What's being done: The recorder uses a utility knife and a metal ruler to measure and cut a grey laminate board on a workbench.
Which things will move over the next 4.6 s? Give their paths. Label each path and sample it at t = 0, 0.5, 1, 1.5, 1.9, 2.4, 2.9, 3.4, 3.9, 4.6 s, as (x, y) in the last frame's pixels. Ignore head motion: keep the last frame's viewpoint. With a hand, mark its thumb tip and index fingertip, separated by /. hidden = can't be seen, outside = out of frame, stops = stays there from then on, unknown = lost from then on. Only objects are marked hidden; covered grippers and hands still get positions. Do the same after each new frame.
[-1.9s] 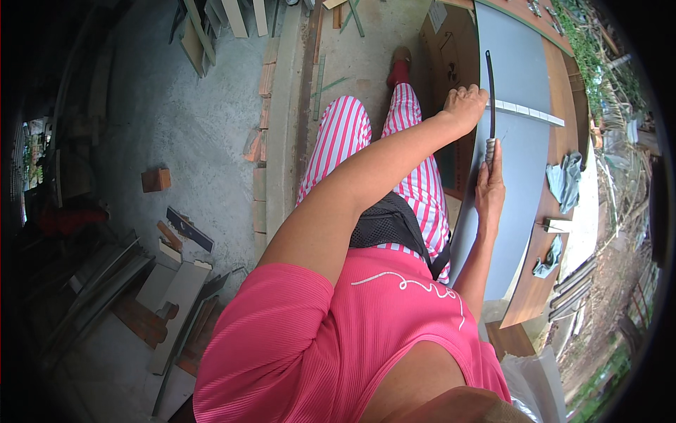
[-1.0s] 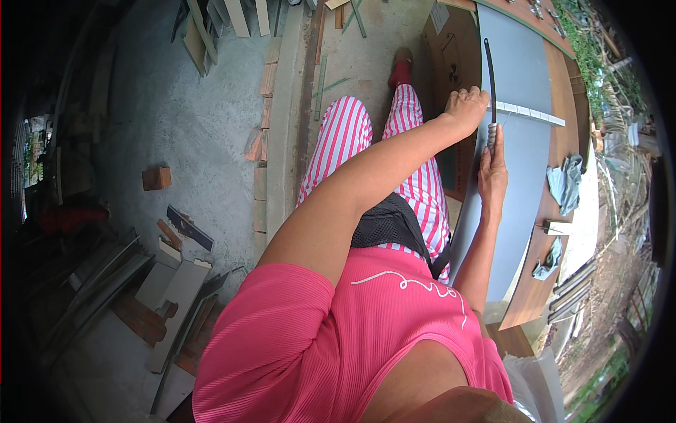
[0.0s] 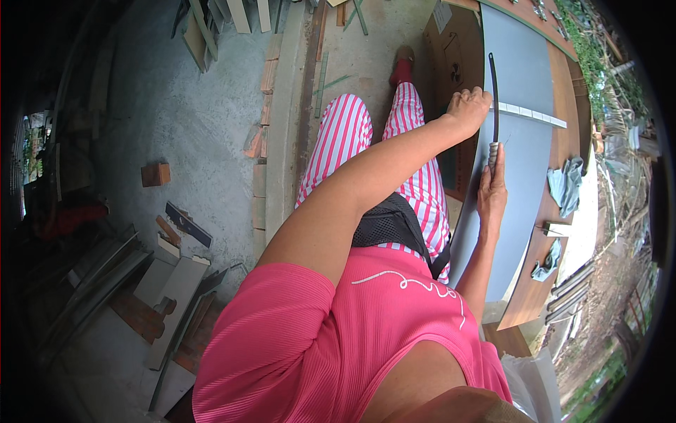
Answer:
black saw blade with wrapped handle: (496, 111) (496, 92) (496, 103) (496, 115) (497, 115) (497, 116) (497, 119) (495, 116) (495, 92) (495, 94)
right hand: (489, 166)/(504, 144) (490, 149)/(503, 126) (489, 161)/(503, 138) (488, 171)/(502, 149) (489, 170)/(504, 148) (488, 174)/(504, 151) (488, 173)/(505, 150) (488, 173)/(504, 150) (494, 151)/(504, 128) (493, 154)/(505, 129)

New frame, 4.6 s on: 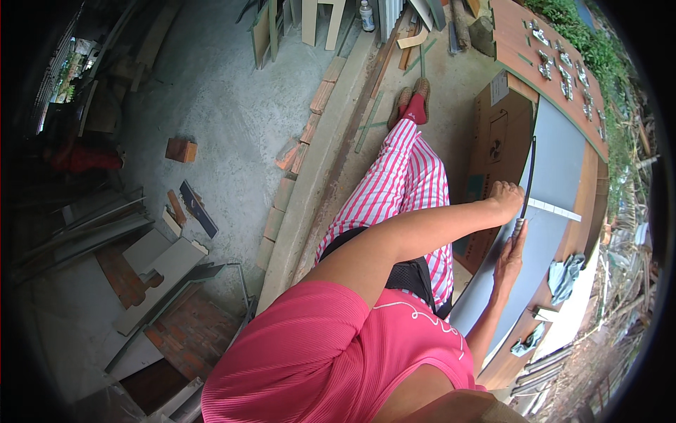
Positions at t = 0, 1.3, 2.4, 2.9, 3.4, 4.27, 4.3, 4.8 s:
black saw blade with wrapped handle: (529, 189) (528, 192) (530, 192) (524, 209) (524, 211) (529, 194) (530, 191) (525, 207)
right hand: (511, 241)/(528, 222) (510, 241)/(527, 224) (511, 241)/(529, 224) (503, 257)/(523, 240) (503, 258)/(522, 242) (507, 247)/(524, 230) (508, 245)/(525, 227) (504, 254)/(522, 238)

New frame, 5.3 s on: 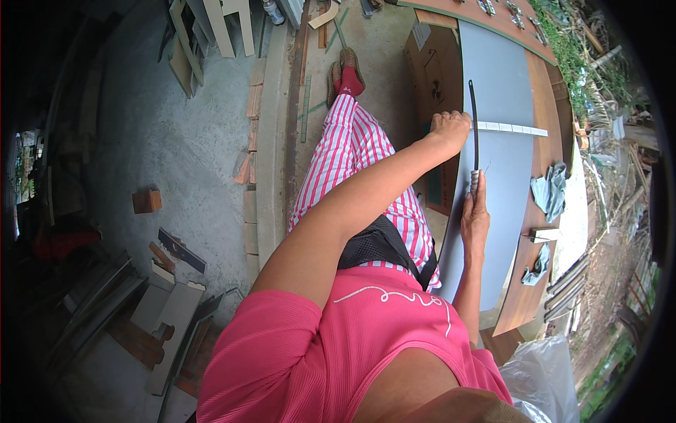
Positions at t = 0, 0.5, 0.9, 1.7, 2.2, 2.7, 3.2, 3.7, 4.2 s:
black saw blade with wrapped handle: (476, 137) (475, 126) (476, 119) (476, 127) (475, 118) (474, 118) (475, 116) (475, 129) (477, 145)
right hand: (471, 193)/(485, 171) (472, 184)/(485, 160) (472, 178)/(485, 154) (472, 185)/(485, 161) (472, 176)/(486, 152) (472, 173)/(483, 150) (472, 175)/(485, 151) (474, 187)/(486, 162) (472, 201)/(487, 177)

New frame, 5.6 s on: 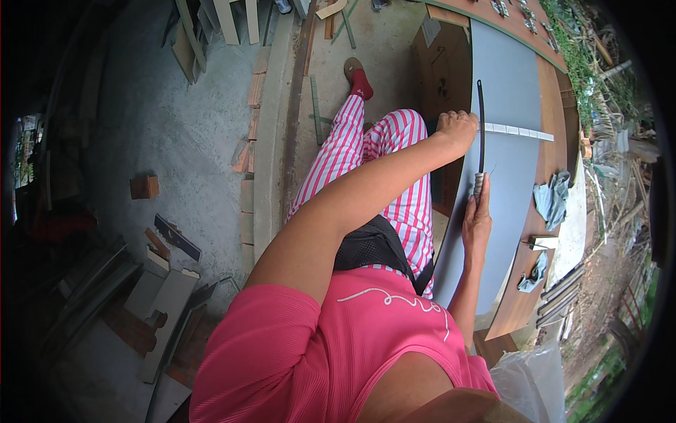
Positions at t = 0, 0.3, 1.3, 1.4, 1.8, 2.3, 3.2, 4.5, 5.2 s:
black saw blade with wrapped handle: (483, 139) (482, 109) (482, 131) (482, 126) (483, 109) (483, 119) (482, 110) stops
right hand: (474, 196)/(489, 173) (477, 168)/(490, 145) (474, 184)/(488, 161) unknown

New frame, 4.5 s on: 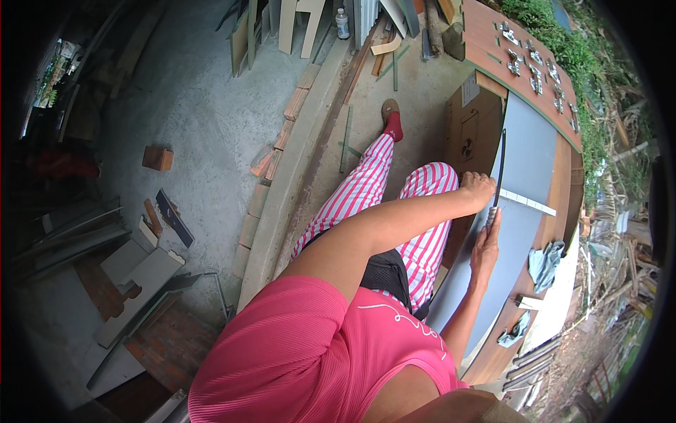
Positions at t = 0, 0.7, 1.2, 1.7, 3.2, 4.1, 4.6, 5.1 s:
black saw blade with wrapped handle: (500, 181) (501, 178) (497, 196) (498, 191) (497, 197) (500, 179) (498, 192) (494, 205)
right hand: (487, 230)/(503, 211) (486, 227)/(503, 208) (480, 244)/(498, 226) (482, 239)/(500, 221) (480, 246)/(498, 227) (485, 226)/(502, 208) (481, 239)/(499, 221) (478, 249)/(496, 233)

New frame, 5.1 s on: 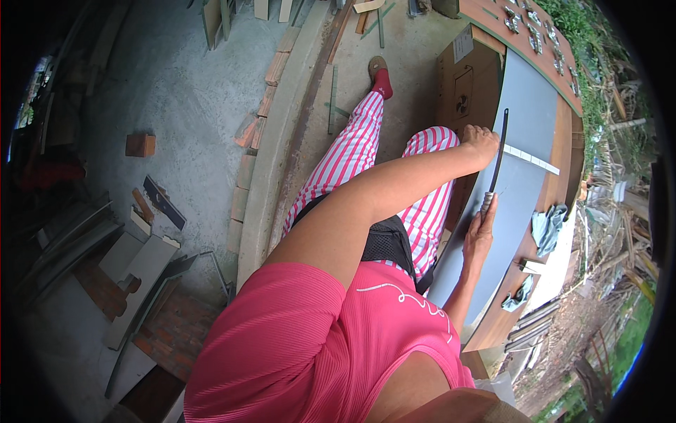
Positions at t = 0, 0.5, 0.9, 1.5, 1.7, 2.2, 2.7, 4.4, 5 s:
black saw blade with wrapped handle: (497, 164) (502, 146) (504, 135) (502, 144) (502, 140) (503, 138) (499, 153) (498, 171) (498, 168)
right hand: (481, 211)/(500, 194) (485, 196)/(504, 177) (489, 186)/(506, 167) (485, 196)/(503, 177) (487, 192)/(504, 173) (488, 190)/(506, 170) (483, 204)/(502, 185) (482, 219)/(500, 200) (481, 218)/(499, 199)

